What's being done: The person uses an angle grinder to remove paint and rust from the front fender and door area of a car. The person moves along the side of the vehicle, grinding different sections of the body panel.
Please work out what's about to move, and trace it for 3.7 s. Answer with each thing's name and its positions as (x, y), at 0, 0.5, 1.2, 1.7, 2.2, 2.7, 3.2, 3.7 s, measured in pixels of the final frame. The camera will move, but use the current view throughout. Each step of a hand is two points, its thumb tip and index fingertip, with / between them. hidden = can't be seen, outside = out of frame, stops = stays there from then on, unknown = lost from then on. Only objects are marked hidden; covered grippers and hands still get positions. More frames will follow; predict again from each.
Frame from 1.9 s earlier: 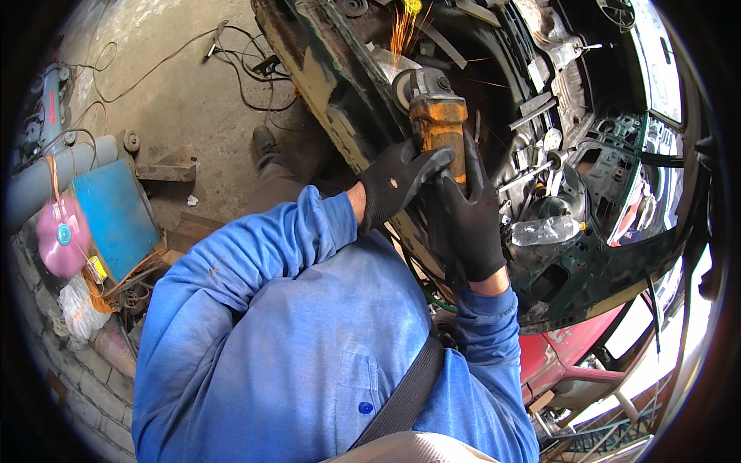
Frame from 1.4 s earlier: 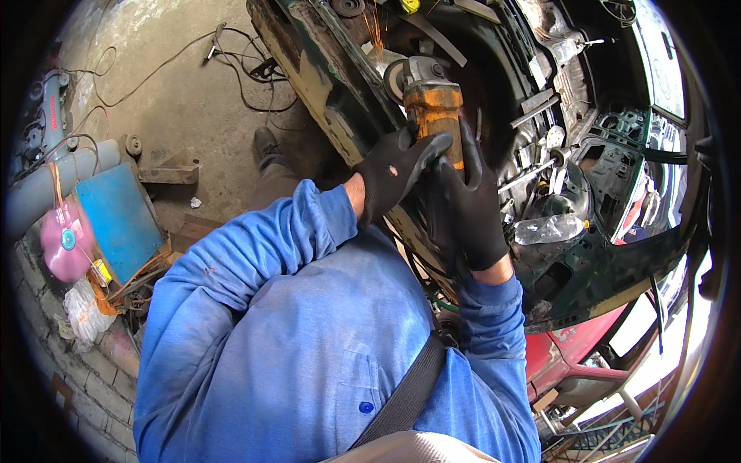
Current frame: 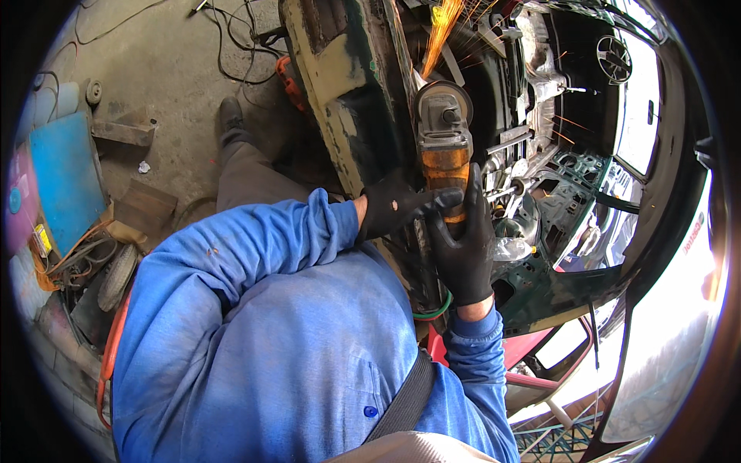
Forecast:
orange angle grinder: (446, 162) (452, 160) (440, 161) (439, 166) (437, 146) (433, 124) (407, 79) (261, 31)
left hand: (462, 196)/(461, 180) (460, 197)/(448, 197) (453, 197)/(460, 179) (454, 202)/(464, 179) (450, 182)/(462, 167) (447, 159)/(455, 153) (405, 121)/(410, 112) (185, 1)/(202, 10)
right hand: (432, 211)/(473, 163) (430, 218)/(474, 171) (432, 210)/(468, 165) (429, 213)/(468, 165) (425, 199)/(468, 149) (418, 180)/(464, 131) (360, 130)/(438, 70) (217, 80)/(291, 32)

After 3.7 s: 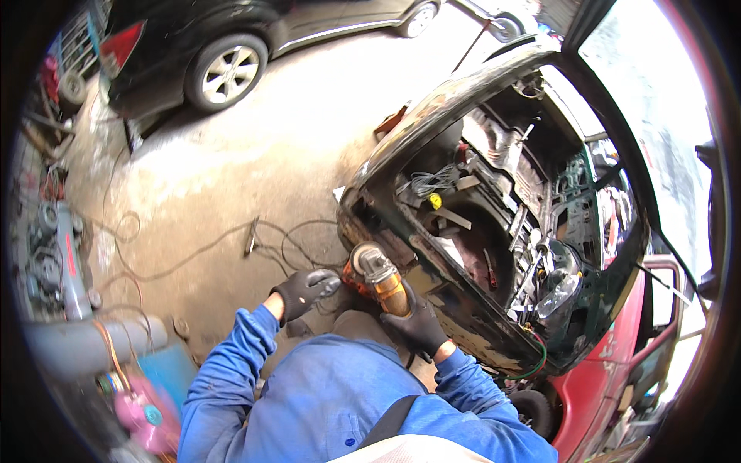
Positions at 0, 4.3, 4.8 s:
orange angle grinder: (387, 286) (327, 243) (328, 239)
right hand: (383, 318)/(398, 279) (304, 244)/(345, 252) (307, 242)/(347, 247)

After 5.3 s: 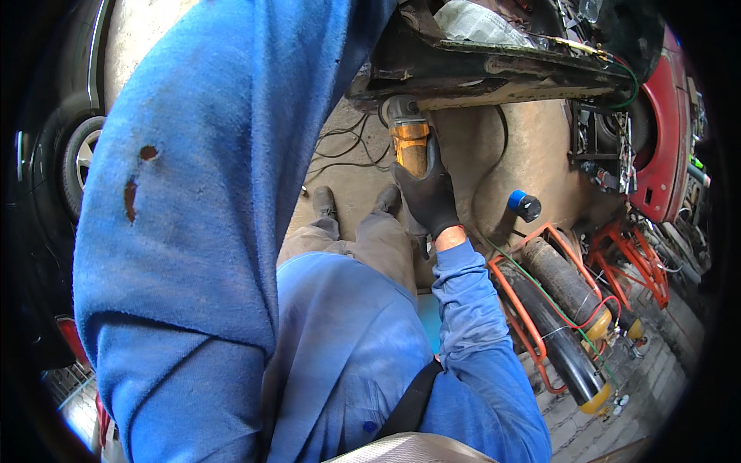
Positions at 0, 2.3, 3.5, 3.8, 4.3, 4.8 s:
orange angle grinder: (410, 139) (441, 130) (389, 137) (383, 142) (375, 139) (371, 136)
right hand: (393, 170)/(429, 130) (441, 162)/(459, 117) (404, 163)/(398, 115) (400, 168)/(393, 120) (394, 166)/(386, 119) (389, 165)/(382, 116)

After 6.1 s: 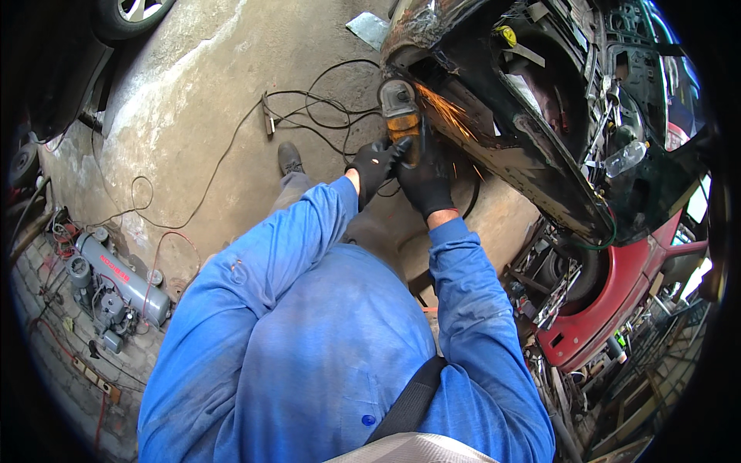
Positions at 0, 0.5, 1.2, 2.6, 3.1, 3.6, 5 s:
orange angle grinder: (402, 124) (399, 110) (404, 122) (418, 119) (393, 114) (402, 116) (408, 143)
left hand: (409, 136)/(410, 143) (409, 127)/(403, 130) (405, 132)/(411, 135) (413, 130)/(421, 119) (391, 125)/(404, 128) (397, 127)/(409, 118) (405, 156)/(403, 156)
right hand: (398, 158)/(421, 126) (392, 143)/(416, 108) (391, 149)/(412, 125) (404, 141)/(427, 122) (383, 143)/(399, 127) (389, 141)/(413, 118) (390, 166)/(404, 159)

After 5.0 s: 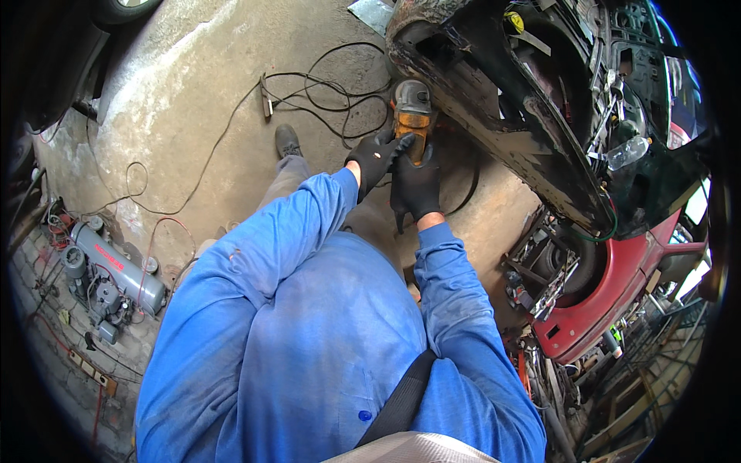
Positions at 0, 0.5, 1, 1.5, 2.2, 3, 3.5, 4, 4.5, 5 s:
orange angle grinder: (412, 123) (388, 94) (397, 97) (381, 85) (401, 107) (453, 139) (449, 139) (456, 146) (459, 143) (474, 166)
left hand: (410, 136)/(407, 137) (387, 102)/(382, 112) (404, 110)/(383, 124) (384, 95)/(370, 108) (396, 115)/(385, 119) (445, 147)/(428, 141) (442, 148)/(427, 147) (450, 157)/(441, 153) (457, 154)/(444, 150) (460, 168)/(448, 157)
right hand: (394, 146)/(408, 139) (374, 117)/(390, 102) (385, 121)/(391, 112) (363, 113)/(382, 97) (378, 122)/(405, 114) (440, 148)/(447, 147) (436, 148)/(438, 150) (441, 150)/(454, 163) (445, 145)/(454, 160) (447, 165)/(459, 171)

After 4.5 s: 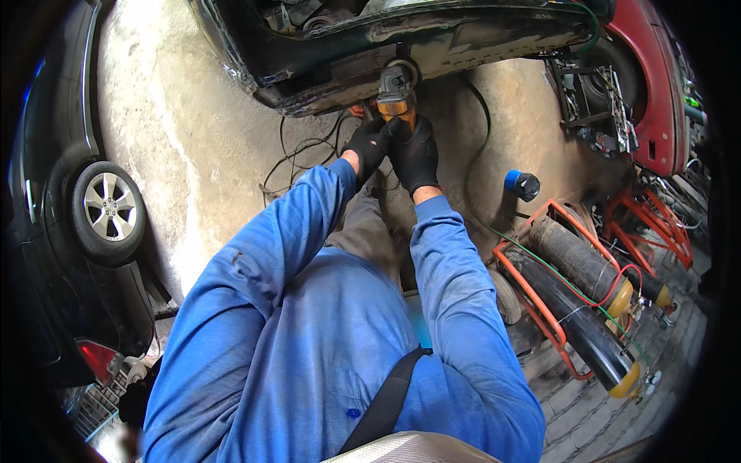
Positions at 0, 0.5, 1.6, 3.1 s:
orange angle grinder: (396, 106) (419, 112) (255, 170) (164, 63)
left hand: (398, 119)/(396, 121) (404, 131)/(398, 126) (245, 289)/(251, 289) (131, 65)/(136, 54)
right hand: (385, 122)/(410, 119) (399, 136)/(417, 126) (261, 202)/(266, 163) (147, 78)/(171, 64)

